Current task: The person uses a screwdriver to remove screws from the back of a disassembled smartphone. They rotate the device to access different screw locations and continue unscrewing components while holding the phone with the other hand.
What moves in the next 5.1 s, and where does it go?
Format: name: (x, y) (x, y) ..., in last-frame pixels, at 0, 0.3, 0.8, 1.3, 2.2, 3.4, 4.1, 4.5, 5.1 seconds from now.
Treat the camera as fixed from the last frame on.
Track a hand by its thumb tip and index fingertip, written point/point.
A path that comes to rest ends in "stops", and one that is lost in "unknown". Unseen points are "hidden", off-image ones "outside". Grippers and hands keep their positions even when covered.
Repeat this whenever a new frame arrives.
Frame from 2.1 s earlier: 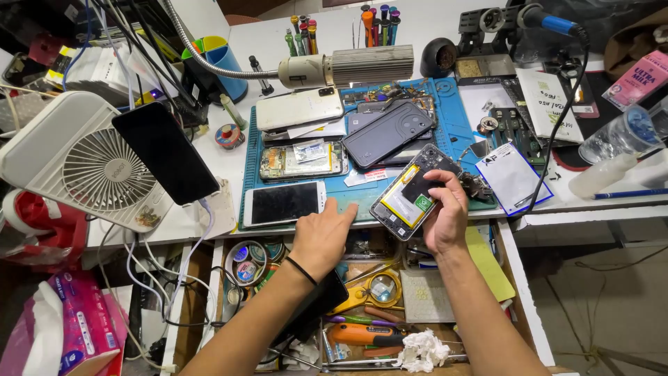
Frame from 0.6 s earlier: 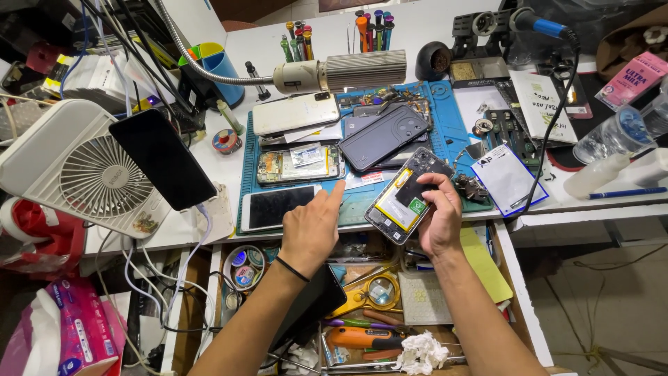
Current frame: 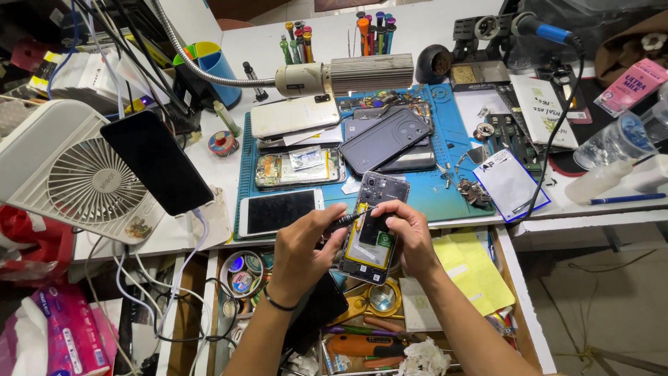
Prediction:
smartphone with back removed and yellow-edged battery: (374, 228) (370, 231) (371, 233) (362, 242) (359, 254) (354, 251) (353, 251) (355, 250) (362, 242)
black precision screwdriver: (342, 221) (346, 228) (341, 233) (301, 221) (322, 220) (306, 222) (308, 222) (322, 208) (343, 191)
left hand: (348, 229)/(348, 203) (343, 238)/(347, 217) (350, 240)/(345, 213) (306, 225)/(267, 197) (320, 226)/(298, 193) (313, 227)/(296, 213) (315, 226)/(302, 209) (337, 217)/(327, 187) (359, 194)/(353, 163)
right hand: (383, 223)/(368, 214) (381, 218)/(363, 217) (371, 215)/(365, 221) (368, 220)/(359, 232) (365, 228)/(361, 249) (368, 249)/(365, 250) (366, 251)/(364, 254) (361, 238)/(361, 190) (365, 234)/(386, 178)

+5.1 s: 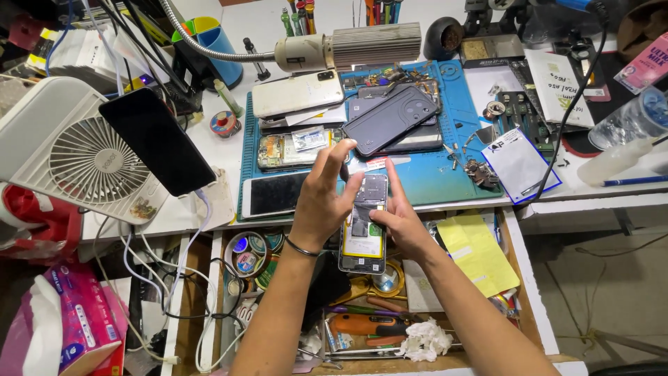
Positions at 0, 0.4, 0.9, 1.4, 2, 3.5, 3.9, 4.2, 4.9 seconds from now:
black precision screwdriver: (344, 170) (339, 168) (338, 161) (338, 153) (341, 163) (337, 155) (331, 158) (334, 156) (328, 153)
left hand: (361, 174)/(355, 142) (347, 177)/(349, 142) (357, 164)/(341, 134) (344, 159)/(338, 132) (359, 170)/(348, 138) (343, 160)/(338, 134) (348, 161)/(331, 135) (345, 160)/(335, 137) (337, 162)/(329, 126)

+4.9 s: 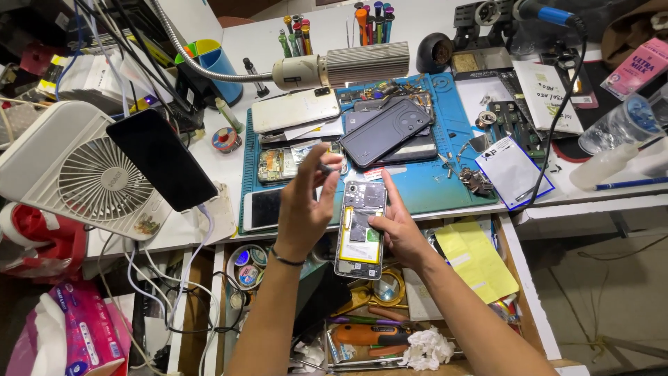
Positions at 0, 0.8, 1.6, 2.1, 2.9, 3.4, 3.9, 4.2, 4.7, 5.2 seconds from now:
smartphone with back removed and yellow-edged battery: (361, 230) (392, 207) (407, 196) (376, 215) (367, 223) (368, 225) (370, 225) (369, 226) (367, 229) (362, 228)
black precision screwdriver: (325, 167) (303, 201) (329, 197) (317, 204) (322, 211) (329, 214) (342, 218) (340, 219) (333, 216) (317, 212)
left hand: (334, 175)/(325, 142) (313, 201)/(288, 186) (338, 201)/(326, 187) (320, 207)/(295, 192) (327, 214)/(301, 200) (338, 217)/(313, 202) (348, 223)/(327, 210) (348, 222)/(329, 210) (342, 218)/(319, 204) (325, 214)/(303, 204)
right hand: (368, 220)/(385, 171) (403, 199)/(424, 158) (417, 190)/(412, 172) (382, 202)/(373, 192) (373, 203)/(367, 213) (373, 203)/(368, 220) (370, 204)/(368, 222) (368, 204)/(366, 222) (383, 195)/(362, 213) (372, 227)/(400, 165)

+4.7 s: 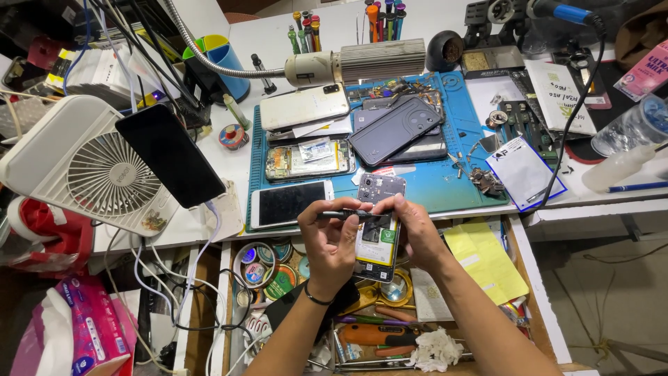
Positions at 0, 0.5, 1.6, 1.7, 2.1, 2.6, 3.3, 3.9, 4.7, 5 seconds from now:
smartphone with back removed and yellow-edged battery: (377, 228) (372, 227) (370, 234) (371, 232) (371, 233) (367, 239) (394, 201) (404, 191) (402, 193) (399, 195)
black precision screwdriver: (343, 214) (328, 209) (322, 208) (323, 209) (323, 210) (331, 210) (335, 220) (344, 218) (344, 217) (350, 216)
left hand: (353, 216)/(330, 202) (335, 212)/(314, 201) (330, 211)/(309, 201) (331, 211)/(310, 200) (332, 212)/(310, 202) (334, 214)/(315, 205) (344, 221)/(318, 210) (353, 219)/(337, 202) (354, 219)/(341, 200) (356, 222)/(353, 196)
right hand: (394, 193)/(372, 211) (382, 226)/(411, 163) (378, 230)/(398, 166) (380, 228)/(402, 165) (379, 231)/(398, 167) (375, 234)/(388, 166) (405, 200)/(447, 150) (411, 196)/(448, 146) (415, 195)/(447, 146) (412, 195)/(439, 147)

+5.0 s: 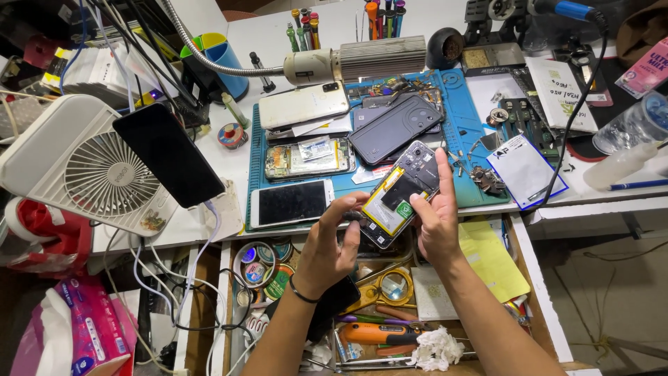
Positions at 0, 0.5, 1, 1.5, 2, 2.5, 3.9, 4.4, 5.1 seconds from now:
smartphone with back removed and yellow-edged battery: (401, 194) (394, 200) (394, 202) (392, 202) (394, 203) (395, 202) (394, 202) (395, 202) (375, 225)
black precision screwdriver: (352, 216) (349, 214) (354, 211) (351, 210) (353, 210) (353, 209) (344, 207) (352, 211) (299, 201)
left hand: (358, 222)/(355, 196) (358, 218)/(359, 196) (367, 221)/(361, 193) (368, 220)/(352, 187) (372, 222)/(354, 188) (367, 219)/(358, 191) (354, 212)/(343, 189) (361, 219)/(363, 197) (298, 206)/(274, 205)
right hand: (414, 194)/(442, 146) (405, 198)/(432, 156) (406, 202)/(430, 162) (404, 201)/(425, 162) (404, 201)/(424, 162) (406, 201)/(424, 163) (406, 200)/(426, 162) (405, 200)/(424, 161) (385, 221)/(419, 161)

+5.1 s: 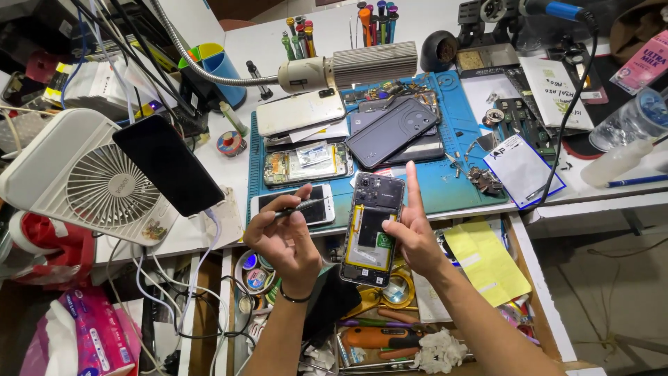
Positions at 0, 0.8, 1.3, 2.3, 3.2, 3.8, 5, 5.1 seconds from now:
smartphone with back removed and yellow-edged battery: (373, 229) (428, 193) (412, 203) (396, 213) (374, 233) (373, 234) (362, 246) (360, 248)
black precision screwdriver: (295, 208) (298, 191) (339, 140) (332, 190) (340, 226) (348, 225) (339, 220) (338, 218)
left hand: (294, 213)/(270, 213) (300, 194)/(262, 172) (351, 143)/(341, 120) (334, 193)/(312, 168) (346, 226)/(329, 208) (348, 230)/(332, 212) (341, 227)/(327, 219) (340, 227)/(326, 219)
right hand: (382, 225)/(414, 164) (441, 191)/(431, 173) (422, 198)/(410, 189) (402, 206)/(387, 193) (379, 211)/(373, 227) (381, 210)/(375, 225) (369, 242)/(378, 180) (369, 245)/(368, 192)

